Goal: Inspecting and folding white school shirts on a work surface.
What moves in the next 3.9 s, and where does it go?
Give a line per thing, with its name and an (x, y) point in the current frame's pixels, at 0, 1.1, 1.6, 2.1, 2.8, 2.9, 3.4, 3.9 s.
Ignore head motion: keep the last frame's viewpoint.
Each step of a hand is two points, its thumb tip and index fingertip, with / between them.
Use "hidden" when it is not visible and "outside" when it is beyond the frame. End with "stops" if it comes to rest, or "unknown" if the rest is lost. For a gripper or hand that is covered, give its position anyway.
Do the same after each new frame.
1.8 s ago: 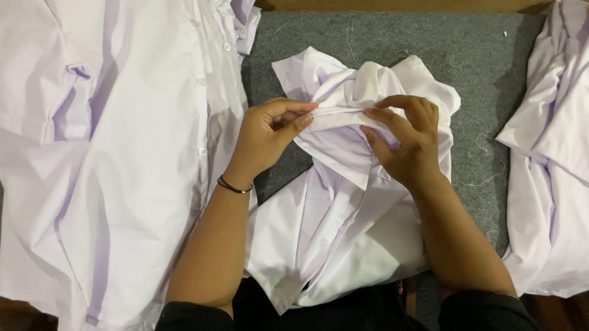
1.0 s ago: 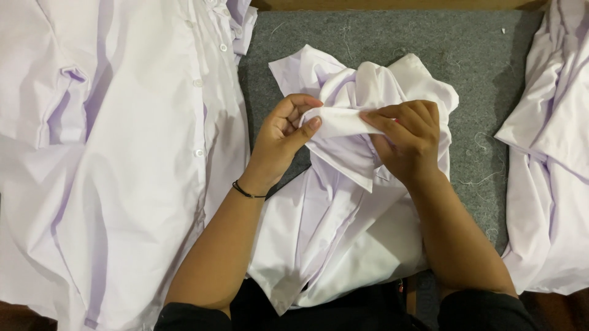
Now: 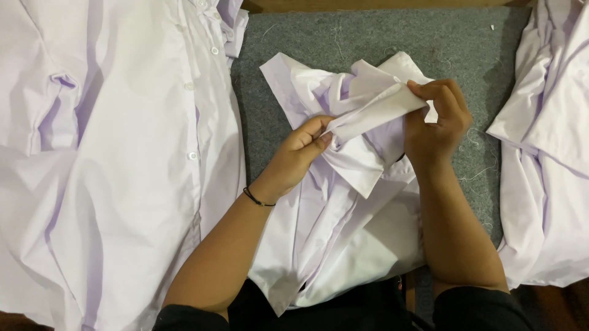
left hand: (327, 135)/(342, 123) (329, 130)/(341, 126) (329, 138)/(340, 134) (307, 122)/(317, 130) (327, 129)/(327, 138) (331, 132)/(331, 140) (344, 140)/(352, 144) (340, 138)/(343, 125)
right hand: (423, 93)/(410, 86) (377, 103)/(375, 111) (398, 100)/(391, 98) (388, 101)/(387, 105) (390, 103)/(380, 104) (396, 99)/(383, 101) (434, 78)/(426, 78) (387, 133)/(367, 129)

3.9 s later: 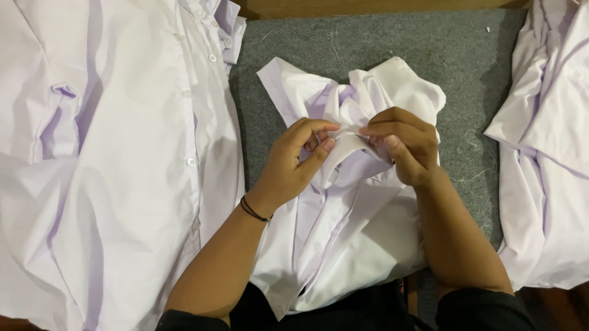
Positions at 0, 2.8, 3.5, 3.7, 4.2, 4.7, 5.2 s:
right hand: (380, 136)/(361, 132) (353, 162)/(351, 121) (362, 96)/(345, 81) (368, 92)/(357, 82) (375, 98)/(367, 85) (389, 90)/(383, 78) (396, 92)/(398, 79)

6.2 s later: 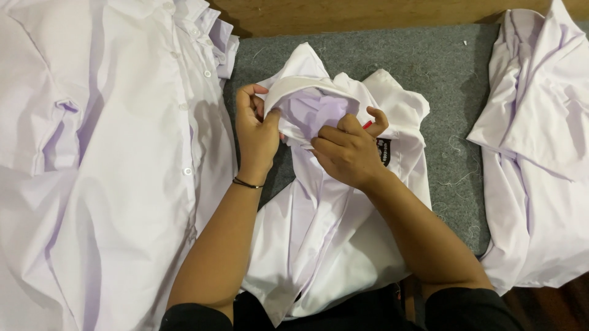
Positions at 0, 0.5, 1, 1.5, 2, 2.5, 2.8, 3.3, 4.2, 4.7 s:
left hand: (275, 111)/(265, 92) (267, 117)/(266, 88) (270, 117)/(274, 89) (285, 116)/(283, 104) (284, 114)/(291, 115) (291, 113)/(297, 108) (298, 111)/(303, 108) (297, 110)/(295, 110) (287, 103)/(286, 104) (292, 105)/(293, 108)
right hand: (314, 137)/(317, 147) (313, 138)/(315, 138) (303, 147)/(304, 137) (339, 111)/(345, 89) (355, 112)/(348, 108) (367, 107)/(359, 106) (367, 103)/(359, 107) (348, 107)/(356, 104) (357, 108)/(354, 110) (363, 102)/(356, 110)

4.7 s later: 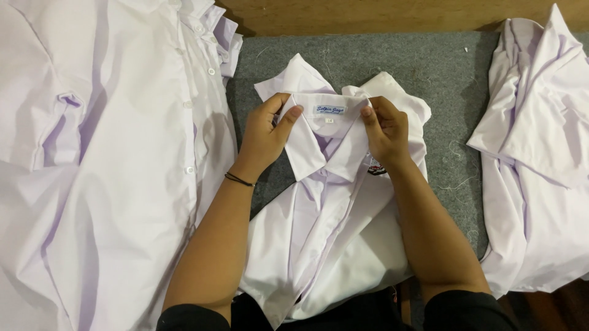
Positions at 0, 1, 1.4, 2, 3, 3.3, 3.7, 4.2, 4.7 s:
white school shirt with crest and flag patch: (336, 193) (337, 193) (337, 192) (336, 195) (337, 194) (337, 200) (356, 210) (538, 223) (439, 170)
left hand: (299, 106)/(299, 110) (298, 106)/(301, 124) (309, 118)/(317, 90) (329, 134)/(330, 100) (323, 128)/(328, 100) (306, 112)/(311, 93) (314, 133)/(311, 92) (318, 130)/(321, 140) (250, 136)/(245, 125)
right hand: (368, 105)/(361, 113) (371, 108)/(368, 127) (379, 96)/(374, 105) (332, 124)/(334, 124) (391, 99)/(373, 95) (359, 132)/(358, 130) (440, 92)/(443, 100) unknown

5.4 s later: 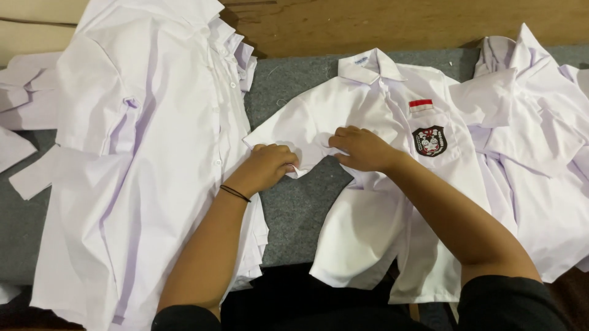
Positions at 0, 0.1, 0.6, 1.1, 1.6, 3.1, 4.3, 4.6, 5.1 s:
white school shirt with crest and flag patch: (403, 154) (401, 175) (408, 160) (409, 166) (406, 169) (366, 178) (368, 167) (351, 163) (348, 168)
left hand: (293, 173)/(293, 172) (292, 168)/(290, 172) (295, 189)/(294, 183) (322, 138)/(317, 126) (296, 101)/(288, 107) (338, 279)/(336, 268) (286, 110)/(295, 99) (274, 109)/(286, 101) (355, 144)/(358, 127)
right hand: (337, 158)/(332, 150) (340, 158)/(340, 155) (334, 166)/(336, 160) (329, 167)/(337, 166) (329, 162)/(340, 163) (363, 178)/(364, 169) (324, 267)/(320, 270) (301, 265)/(301, 266) (395, 138)/(387, 132)

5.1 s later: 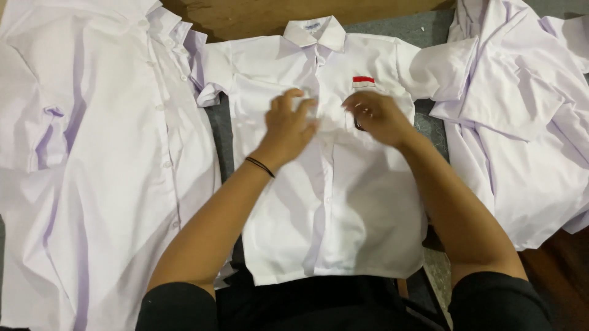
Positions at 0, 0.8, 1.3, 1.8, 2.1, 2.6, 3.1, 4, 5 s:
left hand: (311, 124)/(313, 106) (349, 162)/(351, 134) (349, 161)/(350, 135) (348, 161)/(349, 135) (349, 157)/(349, 135) (350, 156)/(349, 135) (349, 156)/(349, 134) (350, 157)/(350, 135) (350, 157)/(357, 139)
right hand: (352, 114)/(344, 108) (358, 93)/(352, 83) (353, 91)/(352, 89) (393, 56)/(395, 57) (356, 82)/(353, 70) (355, 80)/(357, 80) (352, 80)/(354, 76) (360, 77)/(363, 78) (381, 109)/(384, 103)

